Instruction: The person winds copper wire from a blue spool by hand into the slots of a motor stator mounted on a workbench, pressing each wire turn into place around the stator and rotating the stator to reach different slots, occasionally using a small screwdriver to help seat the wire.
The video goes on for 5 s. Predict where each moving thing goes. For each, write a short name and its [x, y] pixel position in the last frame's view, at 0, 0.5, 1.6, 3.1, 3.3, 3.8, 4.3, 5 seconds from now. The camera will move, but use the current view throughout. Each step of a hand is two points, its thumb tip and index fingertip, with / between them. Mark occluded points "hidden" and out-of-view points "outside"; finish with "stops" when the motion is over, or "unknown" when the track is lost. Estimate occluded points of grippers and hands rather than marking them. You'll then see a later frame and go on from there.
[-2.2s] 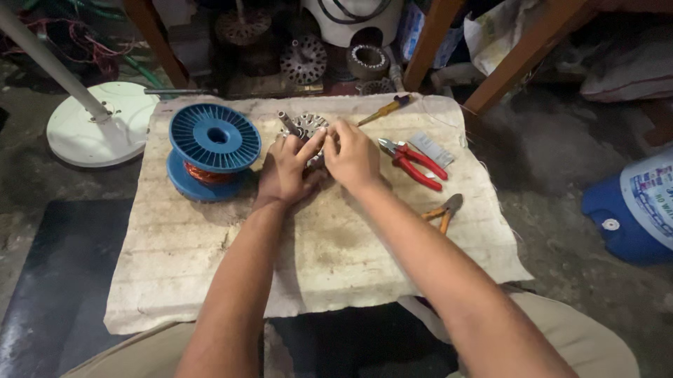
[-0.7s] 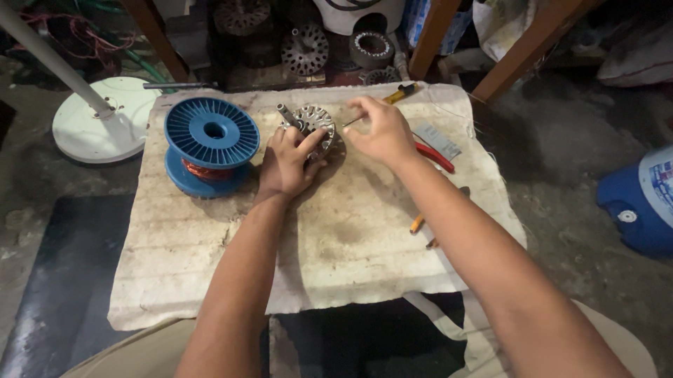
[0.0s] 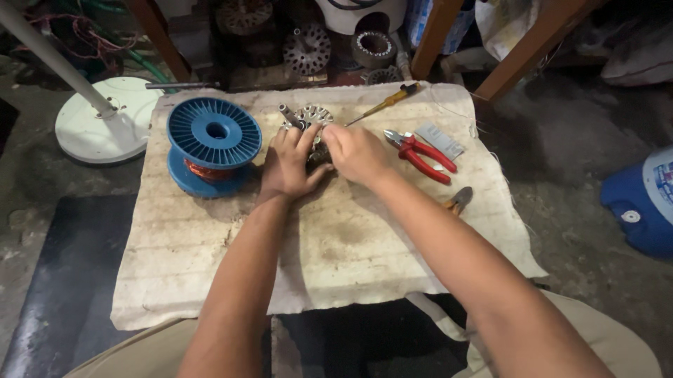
left hand: [328, 169]/[318, 123] [326, 165]/[325, 131] [328, 160]/[321, 132] [323, 167]/[320, 143] [326, 169]/[323, 145] [323, 168]/[312, 136] [327, 165]/[320, 135] [326, 165]/[320, 136]
right hand: [325, 133]/[325, 135] [336, 153]/[322, 143] [345, 145]/[351, 139] [347, 130]/[349, 134] [344, 133]/[347, 139] [325, 146]/[321, 135] [330, 151]/[332, 148] [337, 147]/[337, 141]

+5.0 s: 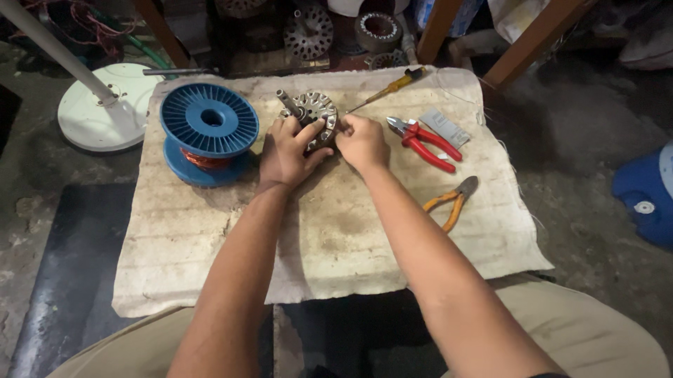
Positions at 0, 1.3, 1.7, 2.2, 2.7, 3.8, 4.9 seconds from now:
right hand: [341, 135]/[341, 129] [351, 122]/[346, 123] [335, 124]/[329, 120] [332, 135]/[333, 127] [339, 139]/[339, 134] [336, 140]/[335, 134] [344, 136]/[349, 139]

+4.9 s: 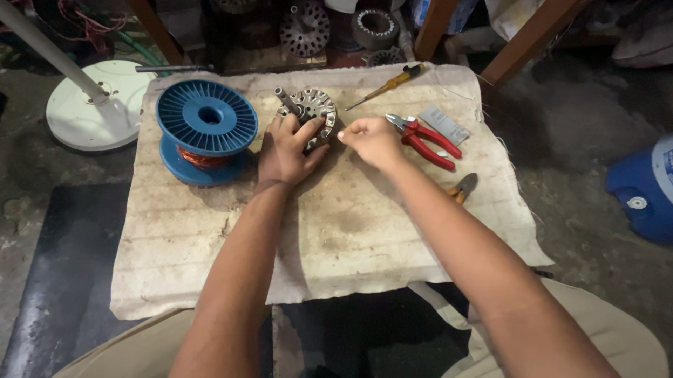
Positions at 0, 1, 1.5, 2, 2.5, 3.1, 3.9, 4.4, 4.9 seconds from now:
left hand: [323, 150]/[322, 121] [321, 150]/[318, 127] [316, 154]/[318, 131] [316, 153]/[320, 121] [323, 148]/[320, 119] [320, 150]/[319, 122] [318, 152]/[318, 127] [320, 156]/[325, 134] [317, 155]/[320, 126]
right hand: [341, 134]/[346, 137] [341, 125]/[347, 132] [342, 117]/[336, 119] [320, 134]/[320, 133] [334, 129]/[339, 134] [335, 131]/[338, 135] [342, 119]/[342, 122] [338, 109]/[337, 116] [326, 129]/[321, 121]

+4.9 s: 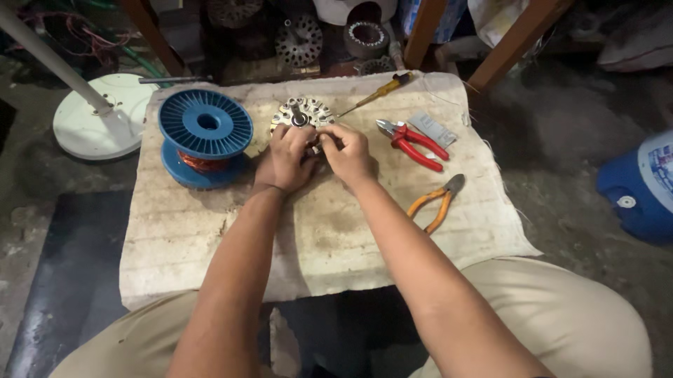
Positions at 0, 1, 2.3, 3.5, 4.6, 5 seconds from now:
left hand: [313, 160]/[315, 132] [317, 154]/[313, 122] [316, 164]/[315, 133] [267, 204]/[285, 201] [227, 203]/[253, 193] [251, 198]/[246, 191]
right hand: [321, 135]/[317, 128] [333, 142]/[332, 136] [329, 151]/[337, 145] [330, 138]/[334, 140] [332, 129]/[337, 133] [334, 127]/[340, 131]

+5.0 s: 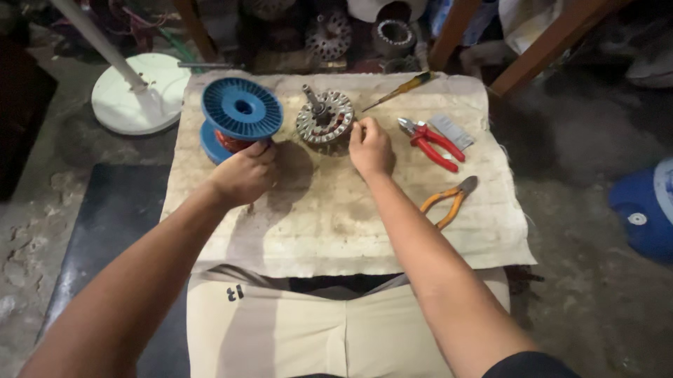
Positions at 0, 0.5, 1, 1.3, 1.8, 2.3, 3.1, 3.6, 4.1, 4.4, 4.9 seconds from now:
left hand: [271, 183]/[267, 176] [290, 162]/[301, 136] [320, 155]/[316, 162] [433, 169]/[441, 177] [271, 196]/[273, 185] [333, 115]/[331, 97] [350, 153]/[335, 129] [332, 158]/[334, 143] [343, 155]/[346, 137] [341, 148]/[343, 120] [343, 145]/[340, 120]
right hand: [355, 121]/[360, 126] [355, 121]/[360, 124] [354, 122]/[359, 127] [354, 114]/[358, 117] [354, 124]/[358, 127] [350, 138]/[351, 132] [348, 138]/[350, 133] [360, 117]/[355, 123] [351, 125]/[347, 125] [346, 136]/[345, 127] [350, 126]/[352, 127]

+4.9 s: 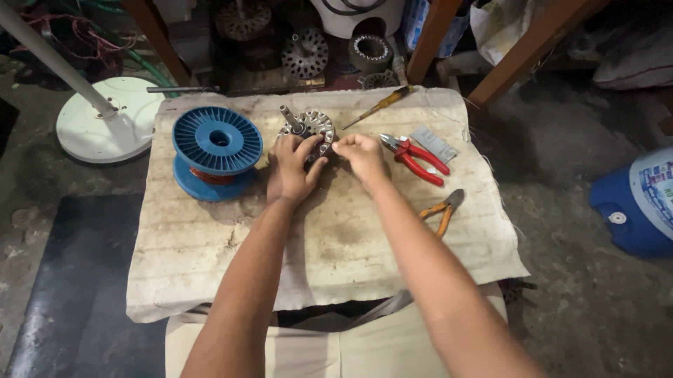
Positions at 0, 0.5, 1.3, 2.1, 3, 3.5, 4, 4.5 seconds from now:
right hand: [332, 142]/[335, 143] [342, 134]/[349, 142] [338, 149]/[343, 150] [344, 142]/[342, 143] [326, 152]/[323, 143] [331, 149]/[338, 149] [337, 147]/[342, 150] [340, 147]/[347, 159]

